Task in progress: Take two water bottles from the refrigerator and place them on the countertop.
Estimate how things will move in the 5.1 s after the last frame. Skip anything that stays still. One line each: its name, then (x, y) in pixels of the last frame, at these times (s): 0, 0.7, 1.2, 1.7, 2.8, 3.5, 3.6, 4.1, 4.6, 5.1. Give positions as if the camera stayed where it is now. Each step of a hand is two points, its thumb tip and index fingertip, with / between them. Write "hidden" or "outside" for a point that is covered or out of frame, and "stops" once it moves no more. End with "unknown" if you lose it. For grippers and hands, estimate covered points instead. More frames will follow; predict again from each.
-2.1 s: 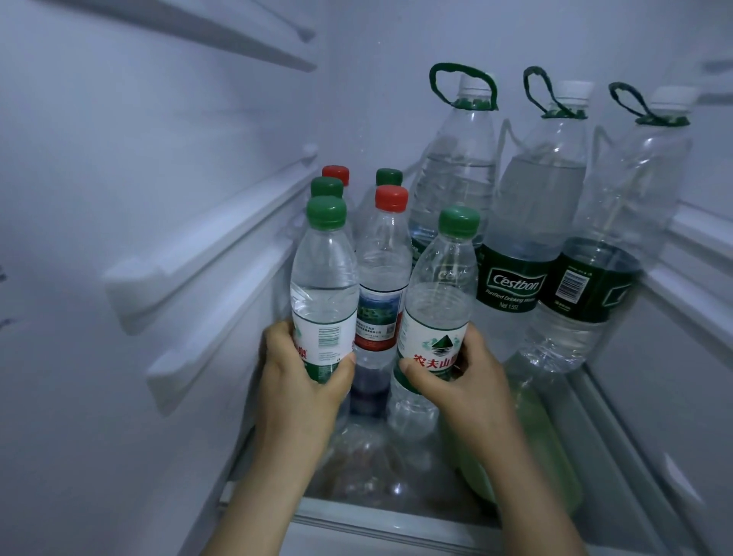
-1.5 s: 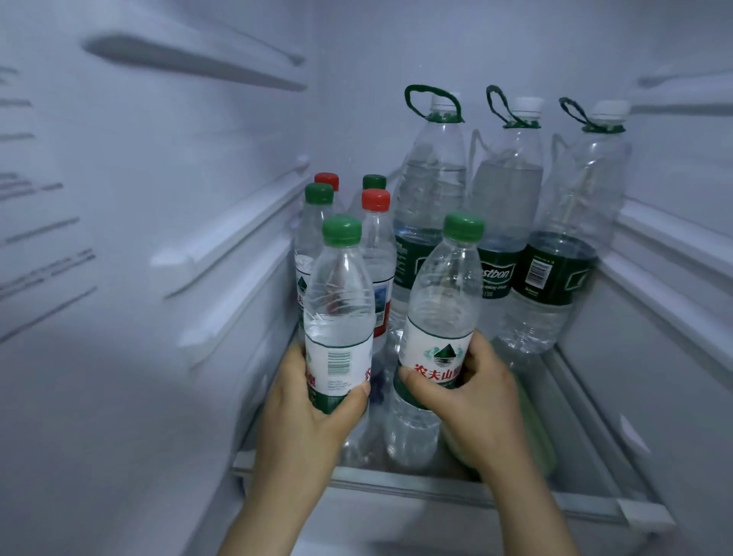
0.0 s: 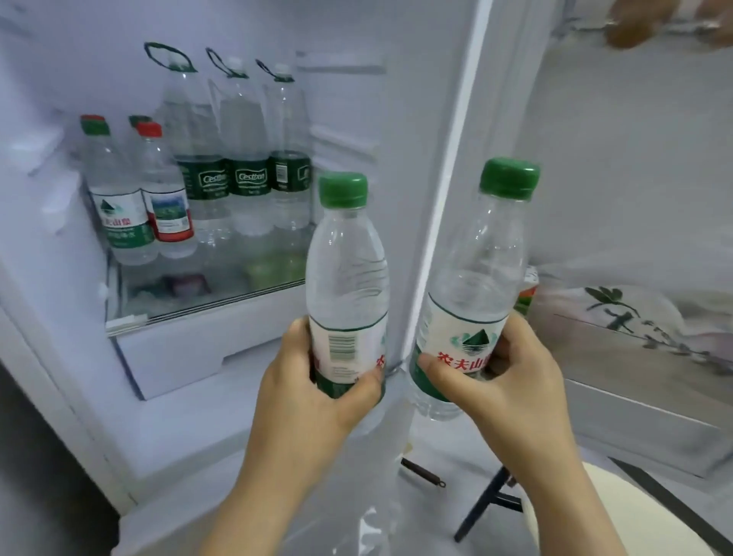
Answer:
small green-capped water bottle: (347, 296) outside hidden hidden hidden hidden hidden hidden hidden hidden
left hand: (389, 377)/(354, 344) outside unknown
right hand: (422, 370)/(449, 324) outside unknown

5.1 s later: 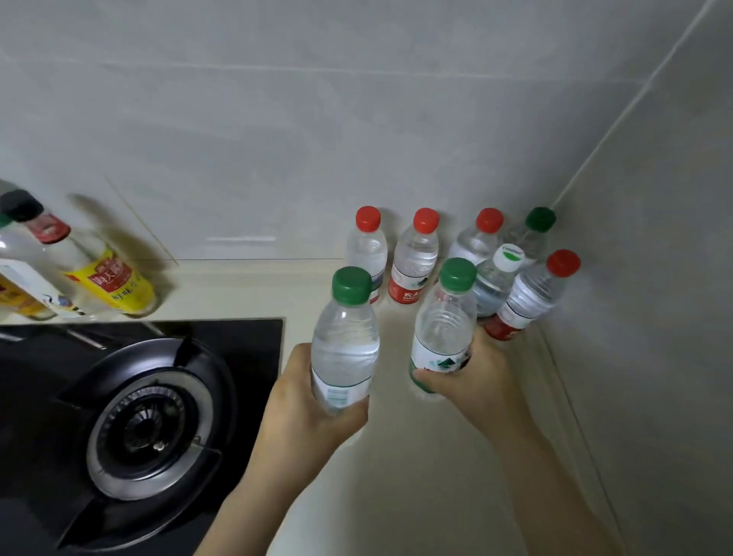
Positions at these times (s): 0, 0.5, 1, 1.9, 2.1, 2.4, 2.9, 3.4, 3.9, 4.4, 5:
small green-capped water bottle: (345, 350) (340, 332) (332, 331) (337, 330) (335, 331) (337, 335) (373, 311) (386, 291) (392, 290) (386, 289) (369, 319)
small green-capped water bottle: (443, 326) (422, 294) (419, 290) (424, 287) (429, 292) stops
left hand: (377, 403)/(341, 365) (367, 394)/(338, 358) (354, 395)/(330, 362) (360, 395)/(335, 359) (358, 395)/(332, 359) (358, 395)/(334, 360) (387, 349)/(359, 320) (402, 324)/(372, 295) (405, 319)/(378, 286) (400, 318)/(367, 290) (354, 371)/(340, 327)
right hand: (416, 378)/(441, 331) (403, 342)/(429, 309) (397, 326)/(430, 295) (400, 322)/(414, 325) (402, 341)/(423, 332) (420, 380)/(429, 364) (442, 396)/(450, 378) (455, 405)/(462, 385) (453, 404)/(459, 385) (450, 405)/(457, 388) (440, 402)/(441, 373)

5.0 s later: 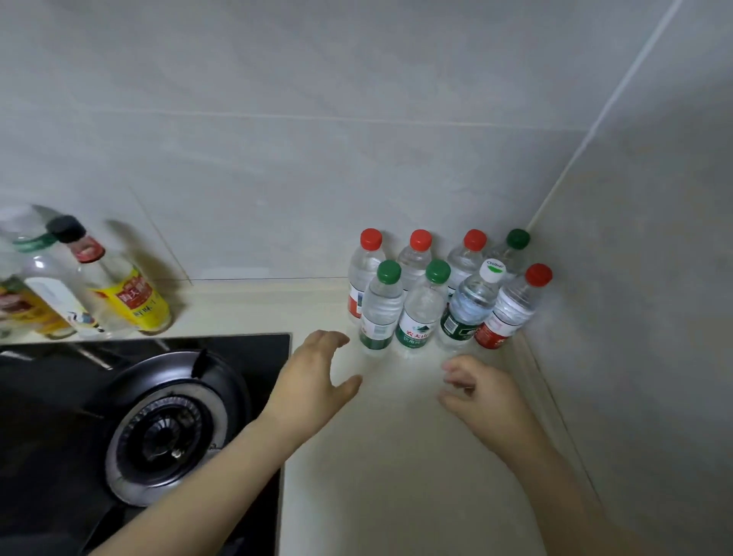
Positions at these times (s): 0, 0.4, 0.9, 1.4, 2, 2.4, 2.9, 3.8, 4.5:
left hand: (361, 371)/(347, 333) (258, 426)/(249, 340) outside unknown
right hand: (439, 398)/(439, 373) (358, 409)/(351, 359) outside unknown

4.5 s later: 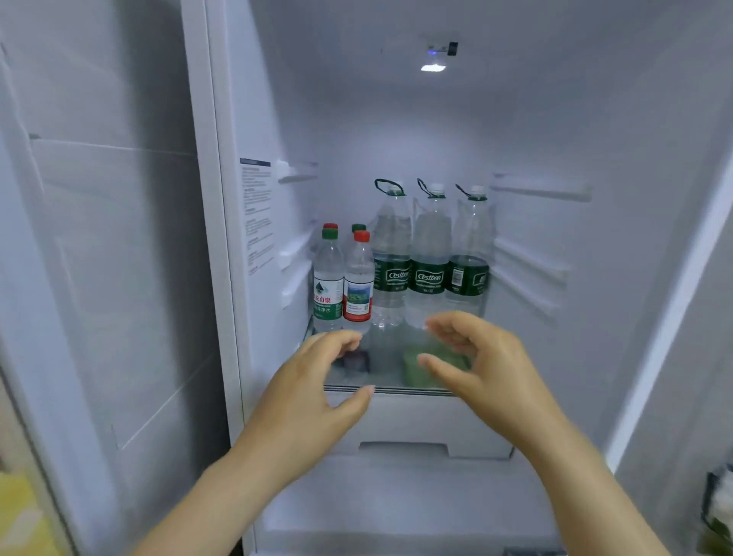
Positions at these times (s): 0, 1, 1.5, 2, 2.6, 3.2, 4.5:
small green-capped water bottle: (329, 282) (329, 282) (329, 282) (337, 273) (336, 271) (336, 276) (357, 310)
small red-capped water bottle: (359, 282) (359, 282) (359, 282) (359, 284) (370, 284) (370, 287) (412, 310)
left hand: (371, 390)/(369, 339) (350, 246)/(340, 217) (342, 248)/(332, 215) (345, 258)/(335, 226) (347, 272)/(333, 232) (351, 278)/(332, 252) (376, 301)/(356, 273)
right hand: (417, 364)/(418, 330) (383, 245)/(383, 225) (364, 244)/(359, 216) (359, 255)/(357, 226) (364, 277)/(377, 230) (360, 286)/(375, 250) (395, 304)/(407, 268)

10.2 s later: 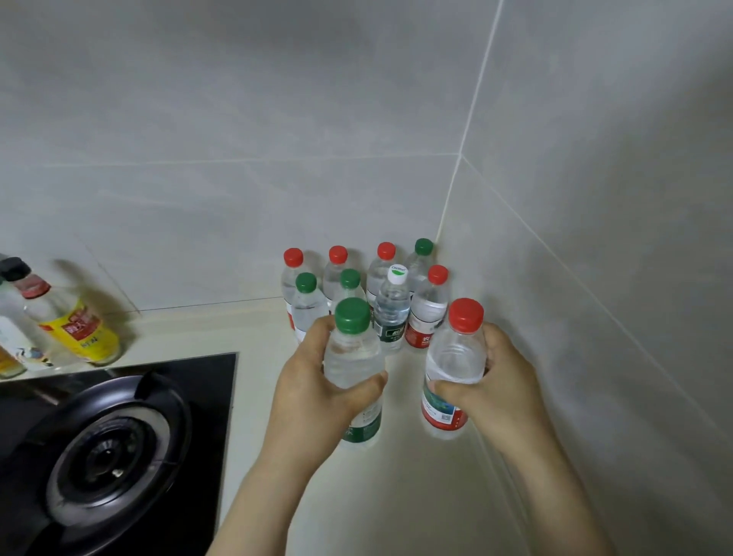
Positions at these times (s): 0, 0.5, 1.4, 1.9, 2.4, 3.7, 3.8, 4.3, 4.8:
small green-capped water bottle: (355, 367) (357, 357) (362, 355) (366, 353) (381, 345) (405, 334) (404, 334) (400, 340) (400, 340)
small red-capped water bottle: (454, 367) (438, 357) (432, 338) (438, 334) stops
left hand: (383, 378)/(366, 336) (377, 366)/(364, 332) (383, 365)/(372, 329) (387, 364)/(375, 325) (398, 355)/(388, 321) (421, 342)/(403, 305) (421, 342)/(400, 304) (394, 366)/(380, 334) (335, 400)/(333, 351)
right hand: (431, 389)/(452, 339) (424, 376)/(436, 337) (415, 350)/(433, 321) (420, 345)/(443, 312) (442, 401)/(442, 370) (447, 410)/(439, 382) (446, 411)/(439, 384) (446, 405)/(438, 378) (395, 401)/(384, 367)

